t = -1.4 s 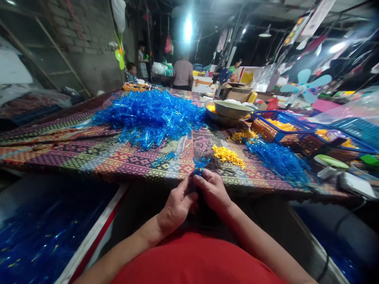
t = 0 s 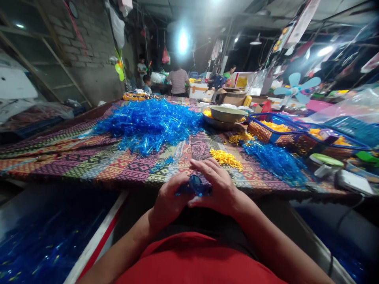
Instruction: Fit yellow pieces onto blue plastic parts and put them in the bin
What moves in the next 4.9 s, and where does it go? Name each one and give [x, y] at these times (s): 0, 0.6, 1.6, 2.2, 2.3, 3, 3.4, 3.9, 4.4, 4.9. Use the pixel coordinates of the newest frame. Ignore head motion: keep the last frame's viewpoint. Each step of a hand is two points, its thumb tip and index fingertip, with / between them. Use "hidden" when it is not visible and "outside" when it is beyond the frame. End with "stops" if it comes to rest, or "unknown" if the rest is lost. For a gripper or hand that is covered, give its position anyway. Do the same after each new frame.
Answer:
translucent blue plastic assembly: [195, 186] [193, 181] [194, 180] [188, 183] [194, 185] [107, 195] hidden hidden hidden hidden
translucent blue plastic part: [162, 165] [162, 165] [162, 165] [162, 165] [162, 165] [162, 165] [162, 165] [169, 161] [178, 180] [177, 186]
left hand: [192, 193]/[193, 182] [191, 194]/[194, 191] [184, 190]/[188, 184] [191, 189]/[192, 184] [194, 191]/[195, 188] [107, 200]/[104, 205] [146, 169]/[145, 174] [166, 163]/[169, 163] [185, 173]/[183, 171] [184, 178]/[182, 176]
right hand: [188, 205]/[188, 166] [191, 186]/[191, 171] [205, 179]/[200, 170] [198, 187]/[191, 175] [195, 191]/[190, 177] [213, 168]/[211, 167] [213, 161]/[213, 164] [219, 170]/[218, 172] [198, 172]/[199, 175] [196, 171]/[197, 174]

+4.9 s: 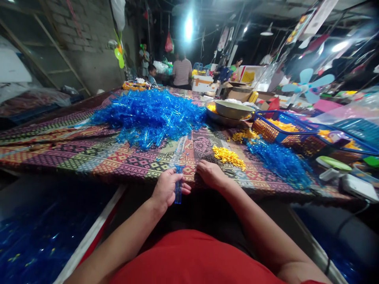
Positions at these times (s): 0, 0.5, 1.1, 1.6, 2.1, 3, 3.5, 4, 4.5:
translucent blue plastic part: [178, 185] [177, 185] [182, 179] [171, 173] [171, 174] [175, 181] [183, 195] [187, 192] [186, 192]
small yellow plastic piece: hidden hidden hidden hidden hidden hidden [216, 173] [186, 183] [185, 184]
left hand: [185, 176]/[183, 173] [184, 176]/[183, 174] [189, 171]/[187, 168] [175, 163]/[171, 165] [176, 164]/[172, 166] [180, 171]/[177, 169] [191, 185]/[190, 182] [195, 191]/[195, 185] [192, 190]/[194, 184]
right hand: [198, 169]/[199, 172] [197, 169]/[196, 173] [196, 170]/[193, 169] [228, 159]/[225, 161] [243, 168]/[242, 169] [247, 172]/[245, 176] [218, 176]/[216, 176] [192, 186]/[188, 189] [192, 188]/[187, 186]

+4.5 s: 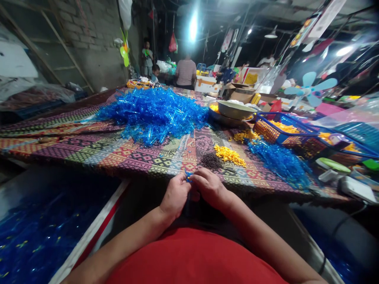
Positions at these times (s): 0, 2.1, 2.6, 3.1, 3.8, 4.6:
translucent blue plastic part: [189, 186] [188, 177] [189, 178] [190, 179] [192, 181] [188, 182]
left hand: [195, 184]/[196, 179] [190, 178]/[192, 180] unknown
right hand: [195, 182]/[190, 181] [195, 178]/[195, 176] [195, 175]/[195, 177] [195, 176]/[194, 177] [200, 178]/[195, 178] [199, 175]/[194, 172]

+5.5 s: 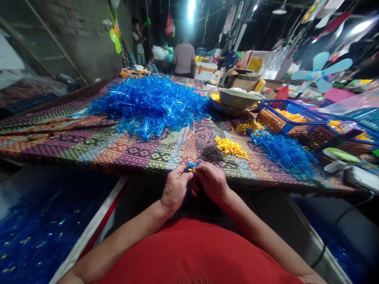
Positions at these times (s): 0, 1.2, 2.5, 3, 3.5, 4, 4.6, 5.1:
translucent blue plastic part: [190, 171] [193, 176] [185, 168] [183, 168] [189, 183] [193, 182] [191, 174] [187, 176]
left hand: [193, 175]/[197, 171] [194, 179]/[197, 181] [189, 172]/[191, 173] [186, 170]/[187, 174] [192, 174]/[194, 180] [196, 175]/[198, 180] [193, 177]/[193, 183] [190, 172]/[191, 179]
right hand: [198, 171]/[197, 176] [200, 172]/[196, 173] [190, 171]/[186, 176] [188, 169]/[182, 171] [233, 162]/[233, 166] [203, 175]/[201, 174] [197, 174]/[201, 176] [222, 163]/[224, 167]

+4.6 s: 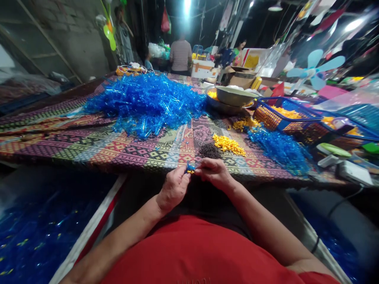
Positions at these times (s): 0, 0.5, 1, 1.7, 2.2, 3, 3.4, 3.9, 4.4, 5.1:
translucent blue plastic part: [189, 172] [185, 174] [191, 170] [184, 175] [178, 179] [183, 180] [184, 183] [173, 180] [167, 175] [184, 171]
translucent blue plastic part: hidden hidden hidden hidden hidden hidden [277, 154] [184, 156] [191, 161] [193, 166]
small yellow plastic piece: [190, 172] [187, 167] [192, 168] hidden hidden [188, 163] [189, 167] [174, 163] [167, 160] [186, 163]
left hand: [191, 175]/[192, 181] [188, 170]/[190, 176] [195, 170]/[197, 174] unknown
right hand: [195, 172]/[199, 173] [219, 161]/[221, 164] [198, 171]/[192, 171] [177, 169]/[178, 171] [185, 169]/[179, 167] [273, 160]/[272, 159] [272, 157]/[271, 154] [189, 160]/[190, 160] [185, 158]/[183, 151] [193, 164]/[192, 160]

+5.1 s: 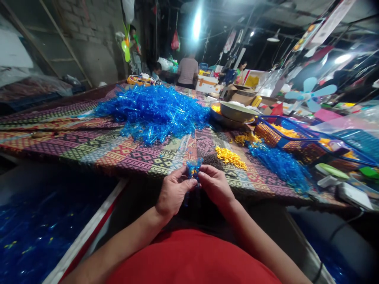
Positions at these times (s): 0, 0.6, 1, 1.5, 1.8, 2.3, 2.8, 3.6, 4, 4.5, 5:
translucent blue plastic part: [198, 175] [200, 172] [197, 173] [199, 173] [196, 178] [197, 172] [194, 174] [192, 180] [192, 180] [194, 181] [195, 176]
left hand: [198, 180]/[198, 168] [197, 178]/[201, 170] [194, 176]/[196, 173] [195, 180]/[201, 177] [193, 178]/[199, 170] [195, 180]/[198, 170] [193, 179]/[197, 173] [188, 179]/[195, 175] [188, 182]/[192, 171] [190, 189]/[192, 193] [197, 193]/[196, 197]
right hand: [199, 174]/[197, 170] [197, 173]/[198, 177] [195, 174]/[198, 179] [197, 173]/[201, 178] [194, 175]/[196, 176] [196, 176]/[196, 179] [193, 175]/[192, 175] [190, 175]/[195, 174] [191, 173]/[192, 174] [193, 172]/[195, 174] [192, 174]/[197, 176]

